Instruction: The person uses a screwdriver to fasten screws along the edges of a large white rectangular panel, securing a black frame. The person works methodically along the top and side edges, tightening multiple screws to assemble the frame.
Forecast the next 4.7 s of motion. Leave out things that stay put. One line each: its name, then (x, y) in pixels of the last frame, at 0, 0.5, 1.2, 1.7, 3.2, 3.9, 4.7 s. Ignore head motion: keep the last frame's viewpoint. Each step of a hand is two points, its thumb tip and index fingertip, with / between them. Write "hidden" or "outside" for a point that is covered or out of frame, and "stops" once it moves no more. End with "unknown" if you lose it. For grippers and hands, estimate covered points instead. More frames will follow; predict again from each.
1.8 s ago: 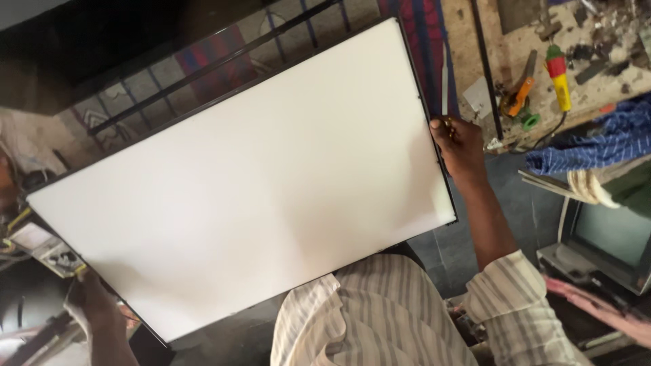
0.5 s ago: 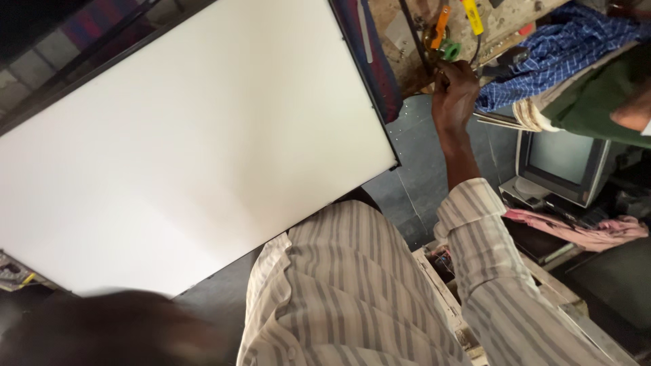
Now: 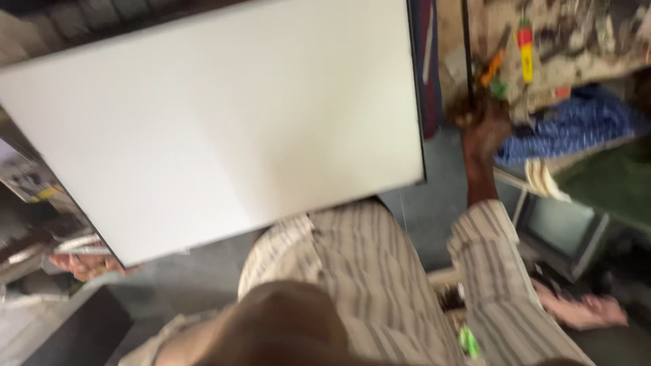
small yellow screwdriver: hidden hidden (88, 72) outside hidden outside outside
left hand: (130, 229)/(125, 223) outside outside outside outside/(1, 61) outside (0, 61)/outside
right hand: (481, 105)/(485, 95) (486, 102)/(482, 96) (75, 82)/(81, 79) outside outside outside outside

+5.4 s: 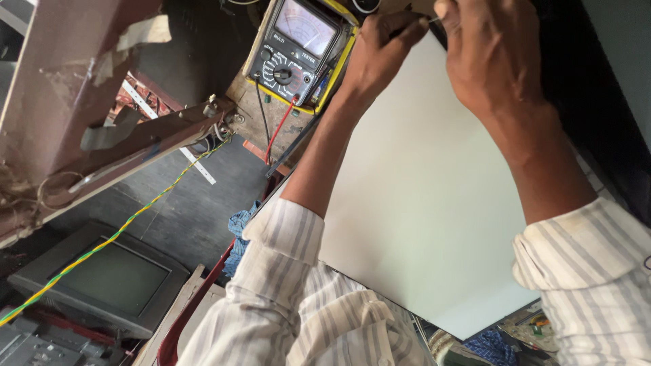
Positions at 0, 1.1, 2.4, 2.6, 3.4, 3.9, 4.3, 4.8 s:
small yellow screwdriver: (435, 18) (456, 14) (484, 17) (553, 87) hidden hidden hidden hidden
thin black frame strip: (299, 137) (299, 137) (299, 137) (299, 137) (299, 137) (299, 137) (351, 90) (348, 103)
large white panel: (427, 188) (427, 188) (427, 188) (427, 188) (437, 211) (458, 240) (455, 228) (455, 228)
left hand: (423, 24)/(423, 20) (414, 24)/(425, 14) (420, 37)/(422, 27) (428, 28)/(415, 35) (324, 153)/(322, 128) (347, 182)/(336, 146) (313, 128)/(312, 135) (311, 139)/(310, 141)
right hand: (448, 2)/(452, 3) (435, 4)/(444, 0) (473, 16)/(465, 5) (535, 85)/(535, 62) (547, 300)/(543, 302) (553, 309)/(539, 306) (561, 317)/(549, 318) (574, 321)/(561, 318)

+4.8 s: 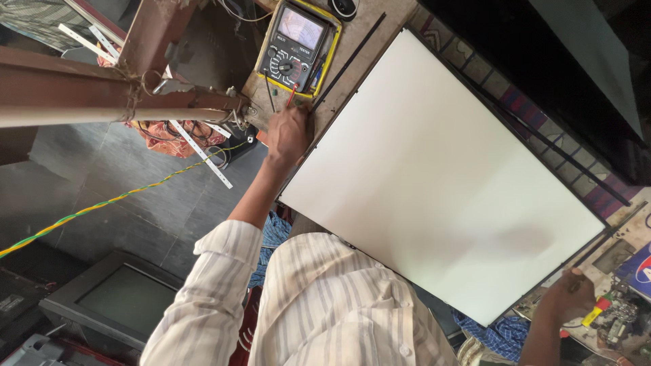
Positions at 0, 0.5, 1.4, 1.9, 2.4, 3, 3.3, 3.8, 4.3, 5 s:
small yellow screwdriver: hidden hidden (365, 163) (376, 156) (373, 148) (374, 137) (377, 116) (377, 105) (374, 102) (374, 100)
thin black frame strip: (336, 78) (321, 100) (350, 152) (351, 146) (350, 135) (352, 127) (346, 118) (345, 109) (341, 109) (332, 115)
left hand: (308, 113)/(308, 117) (296, 145)/(297, 146) (309, 210)/(313, 211) (307, 204)/(310, 208) (302, 198)/(306, 198) (299, 198)/(301, 192) (296, 193)/(297, 184) (295, 184)/(296, 176) (293, 183)/(293, 174) (288, 189)/(282, 173)
right hand: (577, 270)/(566, 272) (535, 195)/(530, 190) (353, 158)/(347, 149) (352, 145)/(359, 148) (349, 136)/(354, 140) (352, 126)/(356, 130) (355, 106)/(360, 105) (351, 99)/(369, 83) (353, 100)/(372, 66) (355, 98)/(372, 63)

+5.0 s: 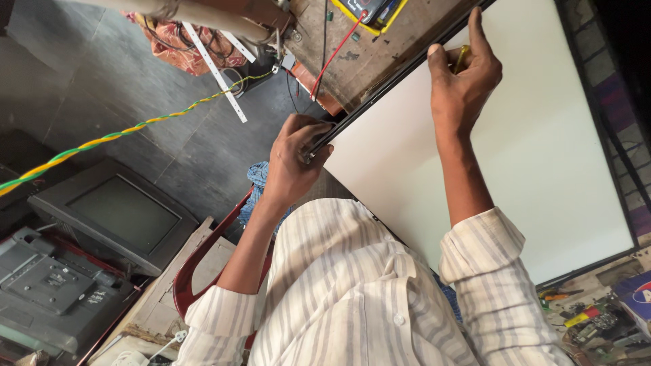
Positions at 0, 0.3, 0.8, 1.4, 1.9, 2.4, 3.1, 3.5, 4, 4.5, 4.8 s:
small yellow screwdriver: (460, 59) (462, 59) (462, 59) (465, 56) (464, 58) (460, 60) (458, 60) (469, 60) (467, 62) (491, 75) (482, 69)
thin black frame strip: (409, 69) (405, 70) (397, 75) (399, 71) (401, 71) (423, 55) (436, 48) (445, 43) (450, 40) stops
left hand: (330, 149)/(328, 128) (324, 149)/(323, 137) (326, 157)/(319, 137) (321, 158)/(312, 156) (318, 154)/(311, 151) (328, 140)/(321, 136) (406, 73)/(405, 62) (406, 73)/(404, 63) (437, 48)/(421, 53) (440, 43)/(431, 50) (440, 44)/(430, 50)
right hand: (436, 51)/(476, 8) (439, 55)/(475, 13) (442, 59)/(478, 11) (445, 62)/(482, 10) (444, 60)/(481, 11) (437, 50)/(476, 10) (435, 50)/(473, 11) (442, 49)/(482, 11) (460, 53)/(467, 13) (510, 48)/(510, 45) (501, 42)/(504, 31)

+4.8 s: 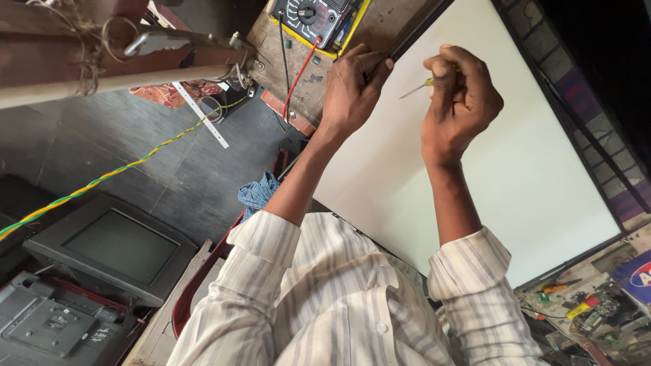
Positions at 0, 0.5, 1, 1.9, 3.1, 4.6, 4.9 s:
small yellow screwdriver: (427, 83) (420, 63) (414, 65) (413, 63) (408, 65) (445, 59) (356, 160)
thin black frame strip: (395, 56) (396, 57) (396, 58) (392, 60) (372, 82) (361, 100) (353, 117)
left hand: (391, 61)/(384, 67) (394, 60)/(387, 65) (394, 61)/(388, 65) (393, 60)/(386, 66) (324, 86)/(333, 75) (301, 136)/(314, 127) (295, 173)/(297, 151)
right hand: (440, 58)/(442, 47) (428, 62)/(423, 52) (422, 66)/(419, 56) (423, 55)/(425, 25) (414, 57)/(416, 38) (441, 60)/(431, 54) (346, 157)/(345, 146)

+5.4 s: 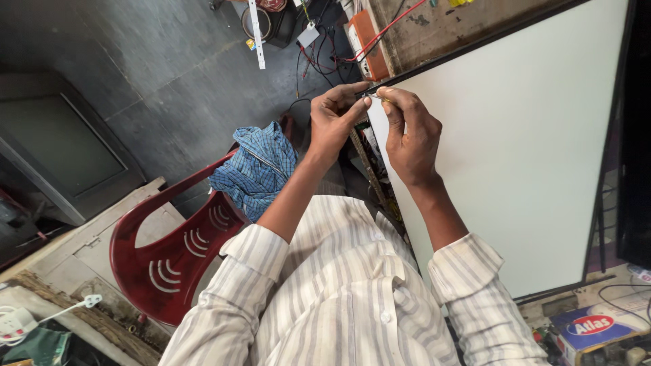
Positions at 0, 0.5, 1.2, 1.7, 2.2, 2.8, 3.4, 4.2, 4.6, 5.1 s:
small yellow screwdriver: (380, 97) (377, 99) (368, 97) (365, 97) (363, 100) (361, 102) (361, 100) (367, 97) hidden hidden
thin black frame strip: (488, 41) (483, 42) (476, 42) (465, 46) (454, 48) (472, 44) (488, 34) (476, 40) (456, 48) (467, 41)
left hand: (368, 101)/(367, 85) (368, 100)/(366, 85) (367, 100)/(367, 85) (355, 97)/(365, 83) (364, 102)/(364, 84) (363, 100)/(362, 86) (359, 96)/(361, 89) (358, 100)/(360, 86) (354, 99)/(358, 83) (357, 82)/(359, 81)
right hand: (386, 101)/(387, 91) (383, 100)/(382, 90) (373, 90)/(389, 110) (371, 95)/(371, 75) (368, 98)/(368, 78) (372, 106)/(361, 80) (359, 101)/(362, 74) (365, 98)/(370, 68) (364, 94)/(363, 83) (374, 105)/(373, 91)

